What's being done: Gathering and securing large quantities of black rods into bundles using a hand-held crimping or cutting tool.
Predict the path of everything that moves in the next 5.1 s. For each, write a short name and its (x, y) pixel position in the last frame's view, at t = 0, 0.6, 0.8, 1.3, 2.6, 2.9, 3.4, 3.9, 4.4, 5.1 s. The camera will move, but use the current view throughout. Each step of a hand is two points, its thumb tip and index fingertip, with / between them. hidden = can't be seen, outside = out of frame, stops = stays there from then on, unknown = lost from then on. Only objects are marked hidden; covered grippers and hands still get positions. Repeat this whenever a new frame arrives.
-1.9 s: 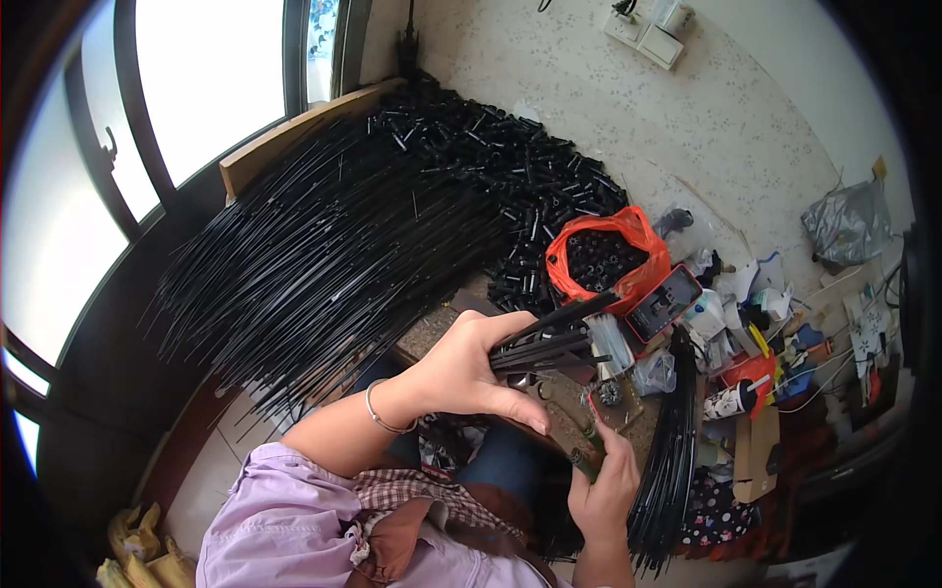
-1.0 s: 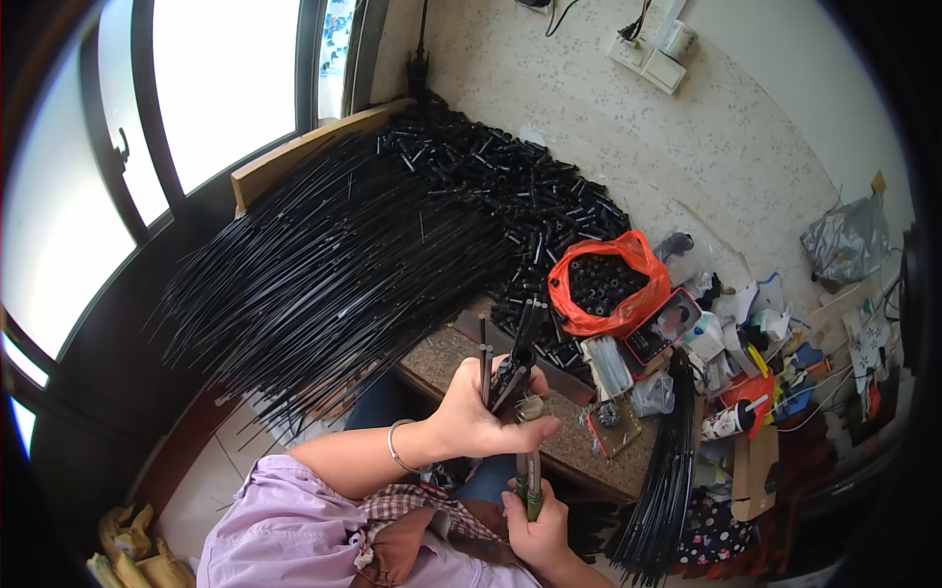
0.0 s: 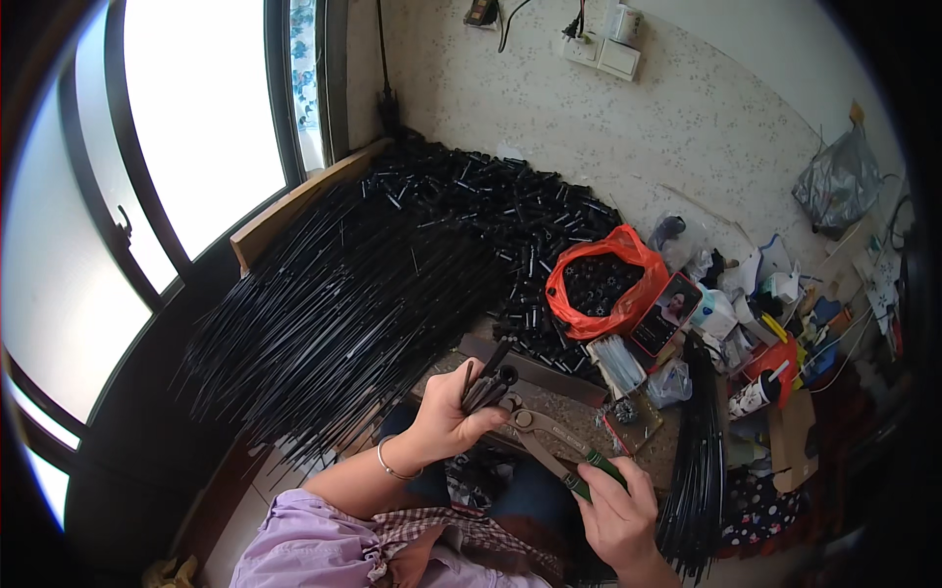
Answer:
green-handled pincers: (562, 450) (570, 447) (540, 487) (535, 497) (540, 484) (531, 474) (602, 419) (609, 411) (597, 411) (657, 427)
bundle of black umbrella ribs: (486, 388) (476, 370) (490, 380) (494, 398) (530, 393) (515, 397) (507, 399) (517, 414) (526, 431) (571, 434)
left hand: (510, 421)/(491, 386) (498, 389)/(497, 392) (504, 402)/(508, 390) (524, 432)/(524, 405) (566, 444)/(552, 408) (564, 434)/(551, 401) (552, 442)/(544, 402) (551, 457)/(546, 421) (557, 471)/(550, 438) (592, 480)/(595, 417)
right hand: (583, 500)/(588, 488) (596, 492)/(604, 475) (580, 509)/(552, 527) (543, 536)/(524, 534) (527, 515)/(513, 500) (517, 500)/(514, 503) (622, 432)/(628, 420) (628, 430)/(633, 418) (619, 429)/(625, 416) (577, 452)/(595, 442)

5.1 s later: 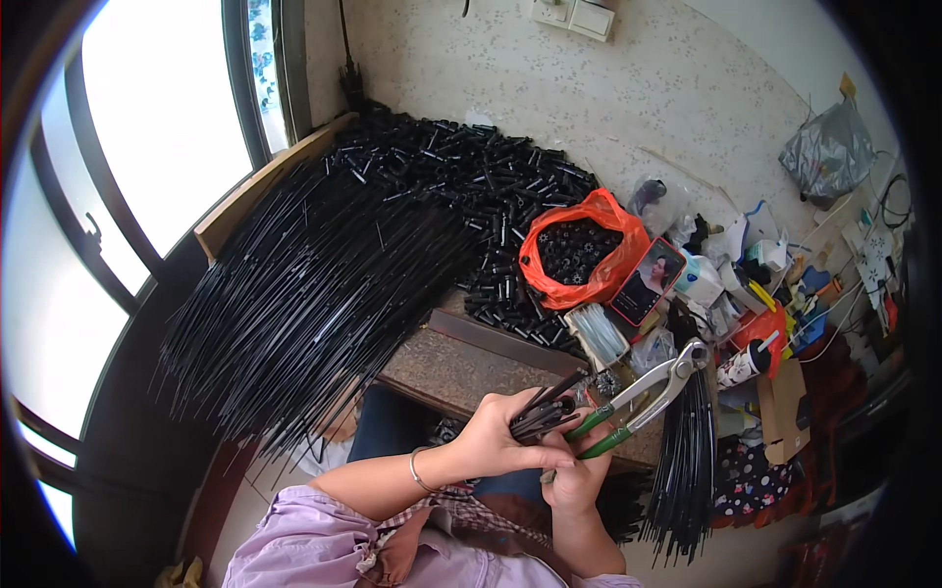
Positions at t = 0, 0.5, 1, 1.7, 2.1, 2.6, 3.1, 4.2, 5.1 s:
green-handled pincers: (636, 406) (618, 468) (623, 425) (523, 474) (529, 466) (530, 454) (581, 417) (599, 436) (599, 436)
bundle of black umbrella ribs: (542, 415) (529, 418) (508, 422) (464, 391) (477, 391) (467, 383) (302, 332) (520, 433) (559, 402)
left hand: (567, 465)/(568, 395) (557, 475)/(551, 390) (536, 489)/(556, 406) (514, 433)/(506, 398) (516, 436)/(504, 402) (511, 426)/(498, 396) (326, 355)/(333, 363) (537, 430)/(538, 404) (476, 274)/(476, 271)
right hand: (550, 434)/(569, 422) (530, 449)/(553, 442) (521, 446)/(558, 426) (526, 508)/(502, 475) (522, 495)/(522, 468) (522, 481)/(521, 463) (580, 444)/(603, 426) (562, 430)/(564, 416) (617, 372)/(611, 366)

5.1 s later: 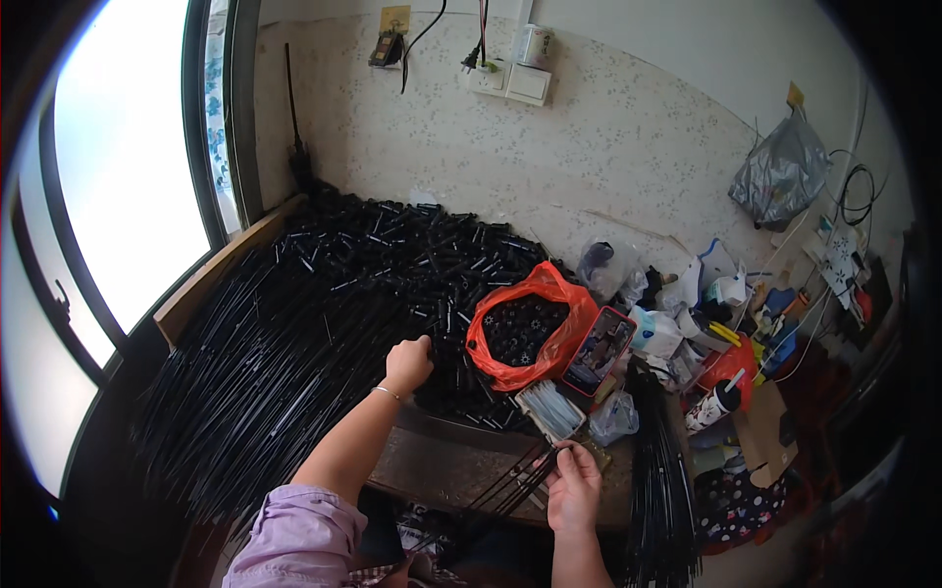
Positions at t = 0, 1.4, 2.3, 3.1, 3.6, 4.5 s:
green-handled pincers: (553, 517) (553, 517) (553, 517) (553, 517) (553, 517) (493, 527)
bundle of black umbrella ribs: (512, 485) (464, 536) (449, 539) (434, 562) (437, 535) (391, 509)
black plastic umbrella runner: hidden hidden (461, 522) (446, 526) (440, 529) (398, 493)
left hand: (426, 359)/(426, 355) (468, 509)/(464, 495) (461, 535)/(474, 513) (439, 538)/(460, 522) (432, 536)/(441, 513) (384, 463)/(433, 454)
right hand: (568, 451)/(563, 446) (503, 521)/(498, 497) (456, 538)/(490, 510) (473, 535)/(479, 515) (489, 540)/(496, 530) (513, 572)/(519, 564)

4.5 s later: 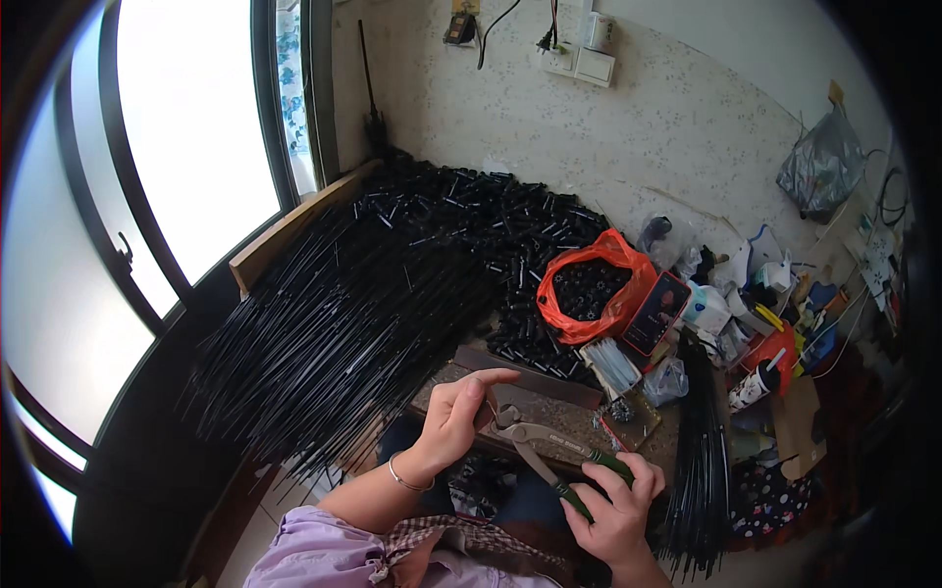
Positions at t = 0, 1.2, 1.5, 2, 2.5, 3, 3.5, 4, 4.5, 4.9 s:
green-handled pincers: (559, 457) (563, 462) (544, 486) (556, 493) (551, 462) (604, 387) (649, 402) (634, 427) (605, 429) (551, 494)
bundle of black umbrella ribs: (474, 426) (482, 422) (500, 427) (508, 430) (510, 430) (509, 431) (548, 446) (537, 466) (492, 428) (502, 434)
black plastic umbrella runner: (483, 410) (488, 410) (505, 414) (512, 419) (511, 418) (510, 423) (555, 439) (544, 458) (497, 416) (505, 424)
left hand: (476, 376)/(516, 377) (537, 465)/(529, 397) (545, 472)/(539, 405) (555, 446)/(551, 414) (556, 432)/(548, 400) (552, 442)/(549, 402) (587, 460)/(590, 419) (583, 485)/(578, 425) (542, 455)/(547, 383) (549, 446)/(543, 416)
right hand: (574, 504)/(581, 494) (565, 500)/(578, 469) (539, 528)/(551, 482) (553, 519)/(534, 493) (542, 492)/(542, 490) (617, 417)/(627, 403) (602, 428)/(613, 421) (561, 467)/(579, 451) (575, 478)/(571, 475) (557, 522)/(537, 494)

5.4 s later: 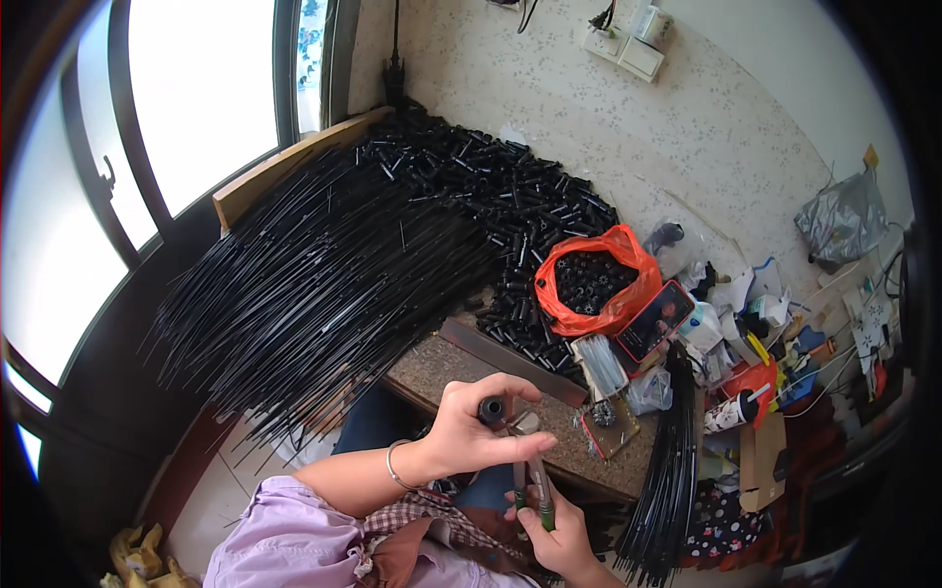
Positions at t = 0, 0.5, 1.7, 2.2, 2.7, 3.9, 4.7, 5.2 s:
green-handled pincers: (533, 479) (543, 435) (567, 427) stops
bundle of black umbrella ribs: (487, 420) (480, 419) (688, 463) (679, 462) (667, 446) hidden hidden hidden
bundle of black umbrella ribs: hidden hidden hidden hidden hidden hidden (487, 154) (544, 264)
left hand: (546, 437)/(537, 396) (530, 426)/(529, 371) unknown
right hand: (524, 507)/(531, 471) (539, 472)/(544, 455) (685, 486)/(706, 473) (662, 489)/(686, 481) (666, 469)/(687, 456) (556, 454)/(560, 434) (552, 448)/(556, 429) (535, 447)/(553, 418)

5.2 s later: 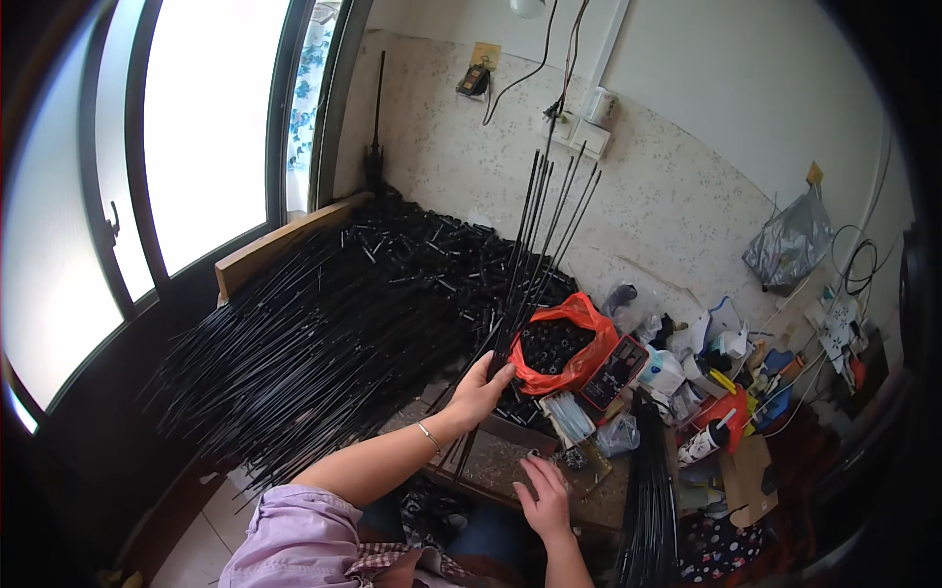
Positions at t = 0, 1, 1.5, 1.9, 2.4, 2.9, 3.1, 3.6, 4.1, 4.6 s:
bundle of black umbrella ribs: (508, 331) (503, 462) (490, 442) (485, 457) (482, 455) (484, 445) (483, 439) (495, 411) stops
left hand: (515, 365)/(512, 362) (484, 514)/(495, 509) (467, 501)/(503, 459) (468, 507)/(489, 500) (469, 507)/(485, 502) (483, 494)/(502, 476) (482, 496)/(495, 482) (520, 478)/(534, 469) (520, 457)/(530, 450) (523, 454)/(532, 444)
right hand: (514, 486)/(527, 460) (541, 401)/(509, 406) (575, 451)/(511, 458) (527, 401)/(531, 389) (517, 416)/(532, 403) (495, 467)/(486, 460) (497, 470)/(494, 453) (565, 402)/(564, 398) (568, 417)/(571, 412) (570, 410)/(571, 408)

